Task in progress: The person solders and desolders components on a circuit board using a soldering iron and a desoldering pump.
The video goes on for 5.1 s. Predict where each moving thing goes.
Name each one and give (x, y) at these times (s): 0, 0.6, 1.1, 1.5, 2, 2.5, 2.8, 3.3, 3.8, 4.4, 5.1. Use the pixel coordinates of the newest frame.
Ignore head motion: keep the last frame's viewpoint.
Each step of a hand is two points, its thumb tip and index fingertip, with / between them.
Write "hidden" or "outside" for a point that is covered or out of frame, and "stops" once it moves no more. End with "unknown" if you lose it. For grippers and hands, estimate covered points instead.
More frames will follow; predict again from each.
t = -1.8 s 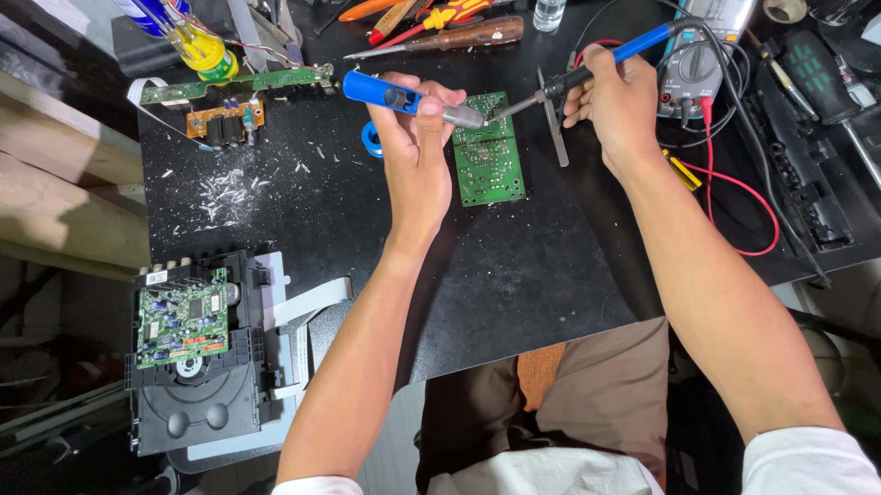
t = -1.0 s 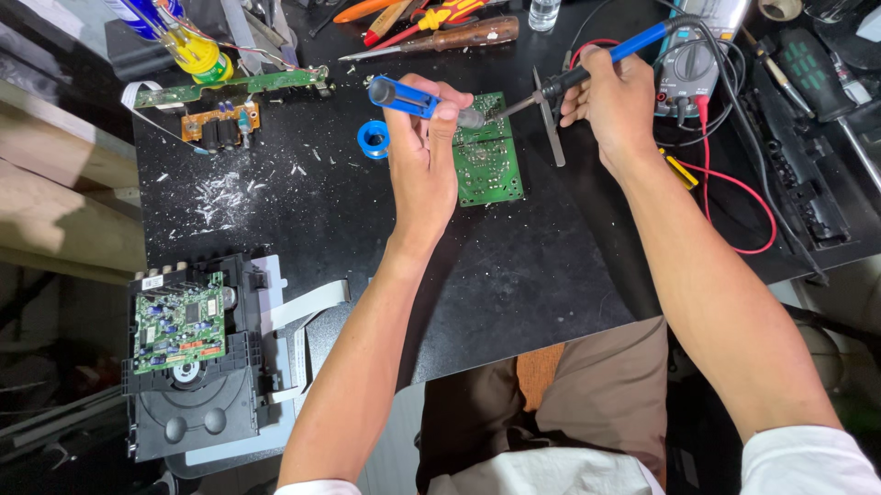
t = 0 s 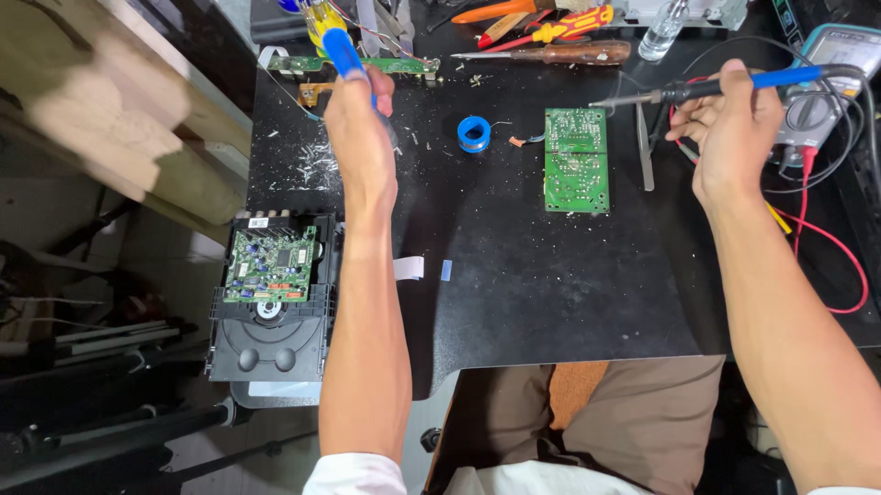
blue-handled soldering iron: (730, 84) (679, 98) (648, 117) (645, 110) (637, 115) (624, 119) (623, 118) (623, 115) (613, 121) (620, 115) (621, 117)
blue and silver desoldering pump: (361, 85) (476, 158) (495, 170) stops
green and brown circuit board: (577, 161) (577, 161) (577, 161) (565, 127) (574, 127) (569, 134) stops
left hand: (352, 73)/(384, 90) (492, 141)/(469, 133) (561, 150)/(527, 122) (605, 175)/(538, 106) (550, 154)/(559, 115) (541, 128)/(571, 100) (548, 128)/(569, 95) (545, 126)/(569, 98) (544, 128)/(566, 99) (550, 130)/(569, 103) (549, 129)/(572, 105)
right hand: (736, 67)/(719, 76) (652, 93)/(656, 76) (614, 122)/(620, 96) (615, 117)/(618, 87) (592, 139)/(620, 102) (584, 144)/(607, 110) (584, 146)/(605, 110) (588, 145)/(611, 107) (583, 148)/(599, 116) (587, 149)/(606, 110) (587, 149)/(609, 109)

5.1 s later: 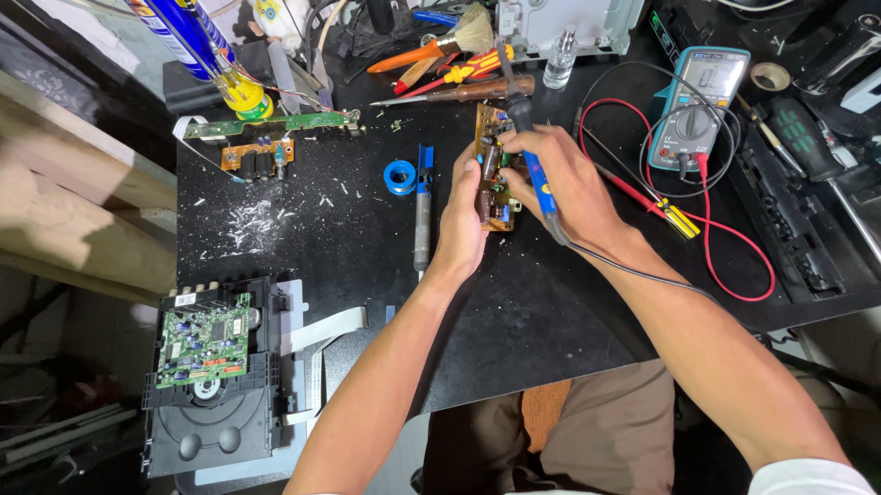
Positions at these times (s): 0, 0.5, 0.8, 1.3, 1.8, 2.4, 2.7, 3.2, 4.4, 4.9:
blue-handled soldering iron: (527, 148) (528, 149) (527, 145) (575, 131) (578, 125) (578, 127) (578, 127) (578, 126) (652, 112) (662, 110)
green and brown circuit board: (493, 168) (492, 165) (492, 164) (504, 158) (511, 154) (511, 158) (512, 159) (511, 158) (483, 140) (484, 142)
left hand: (469, 163)/(489, 137) (467, 162)/(486, 135) (466, 161)/(485, 135) (520, 186)/(478, 133) (537, 192)/(490, 141) (538, 194)/(502, 148) (539, 194)/(503, 152) (539, 194)/(510, 159) (504, 174)/(450, 133) (506, 175)/(452, 135)
right hand: (504, 180)/(513, 144) (503, 178)/(514, 149) (504, 175)/(516, 147) (537, 149)/(561, 121) (551, 143)/(569, 115) (551, 144)/(570, 121) (553, 144)/(570, 118) (554, 143)/(570, 116) (644, 98)/(625, 104) (656, 95)/(637, 101)

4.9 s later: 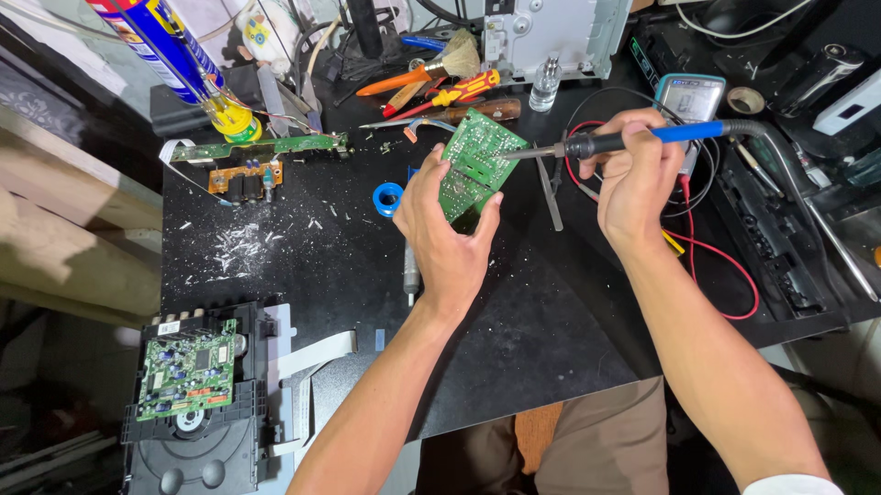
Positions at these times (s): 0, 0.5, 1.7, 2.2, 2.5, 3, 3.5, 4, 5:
blue-handled soldering iron: (643, 138) (637, 136) (647, 132) (641, 134) (639, 134) (640, 133) (669, 124) (632, 141) (656, 124)
right hand: (636, 123)/(619, 129) (631, 124)/(614, 130) (642, 118)/(624, 125) (633, 120)/(620, 127) (635, 120)/(621, 127) (636, 120)/(621, 127) (687, 112)/(638, 116) (631, 126)/(611, 134) (667, 114)/(625, 107)

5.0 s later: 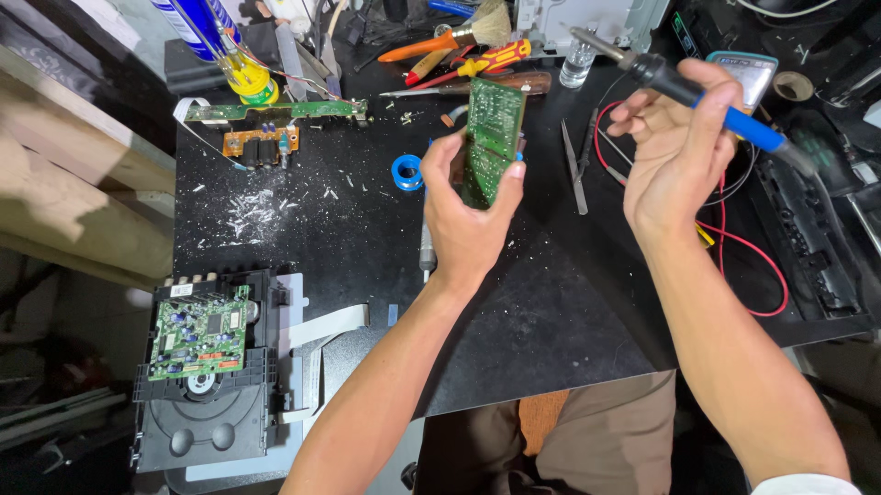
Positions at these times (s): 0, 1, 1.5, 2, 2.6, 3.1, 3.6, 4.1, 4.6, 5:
blue-handled soldering iron: (709, 104) (564, 144) (567, 139) (566, 139) (617, 130) (722, 71) (705, 94) (691, 96) (688, 96) (682, 93)
green and brown circuit board: (491, 143) (513, 165) (516, 167) (516, 169) (505, 158) (527, 157) (537, 161) stops
left hand: (520, 171)/(459, 133) (490, 158)/(497, 147) (495, 160)/(499, 148) (494, 158)/(503, 152) (535, 180)/(482, 125) (534, 201)/(506, 129) (541, 203)/(501, 128) (543, 204)/(507, 132) stops
right hand: (724, 93)/(675, 84) (523, 175)/(544, 146) (527, 178)/(549, 141) (524, 179)/(550, 139) (584, 128)/(593, 119) (722, 74)/(710, 50) (709, 76)/(679, 106) (693, 78)/(668, 104) (689, 78)/(666, 104) (682, 77)/(657, 100)

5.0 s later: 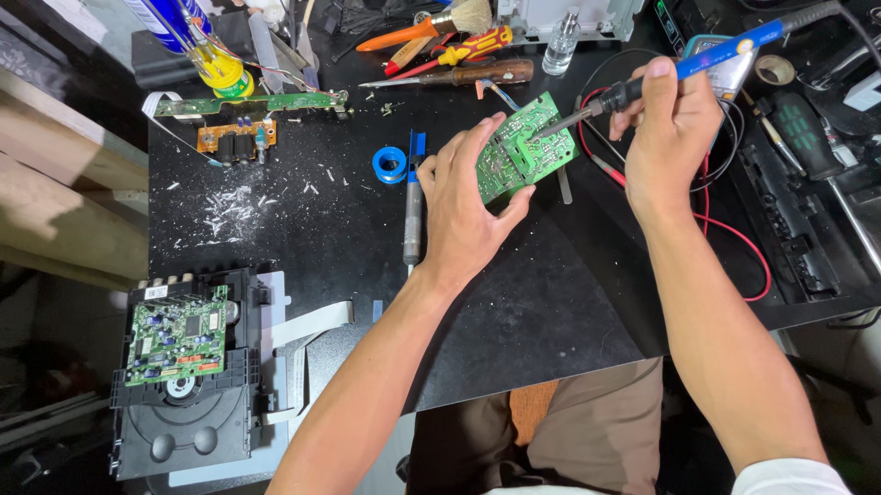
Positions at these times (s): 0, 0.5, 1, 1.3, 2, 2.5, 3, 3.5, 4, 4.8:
blue-handled soldering iron: (663, 76) (659, 75) (692, 82) (681, 90) (664, 96) (661, 94) (650, 87) (639, 85) (646, 88) (651, 89)
right hand: (663, 60)/(639, 84) (657, 63)/(635, 79) (695, 66)/(670, 87) (679, 74)/(668, 86) (657, 84)/(652, 92) (655, 80)/(648, 90) (641, 71)/(642, 85) (629, 77)/(628, 85) (642, 71)/(632, 82) (646, 72)/(639, 88)

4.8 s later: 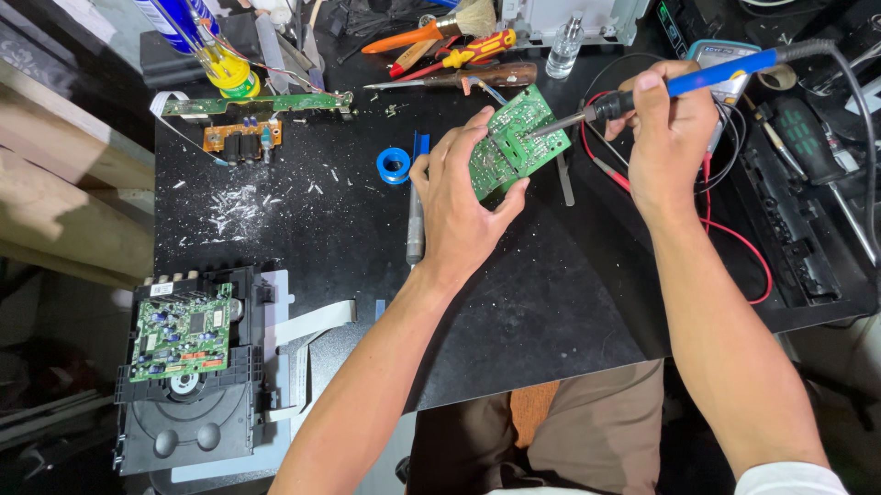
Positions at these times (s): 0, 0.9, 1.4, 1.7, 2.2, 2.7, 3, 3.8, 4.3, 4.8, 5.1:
blue-handled soldering iron: (654, 92) (630, 93) (652, 93) (649, 94) (649, 94) (636, 90) (633, 91) (664, 90) stops
right hand: (648, 75)/(641, 91) (621, 84)/(624, 81) (651, 75)/(639, 81) (647, 77)/(637, 85) (644, 78)/(636, 85) (629, 86)/(624, 86) (629, 87)/(625, 80) (662, 70)/(646, 87) stops

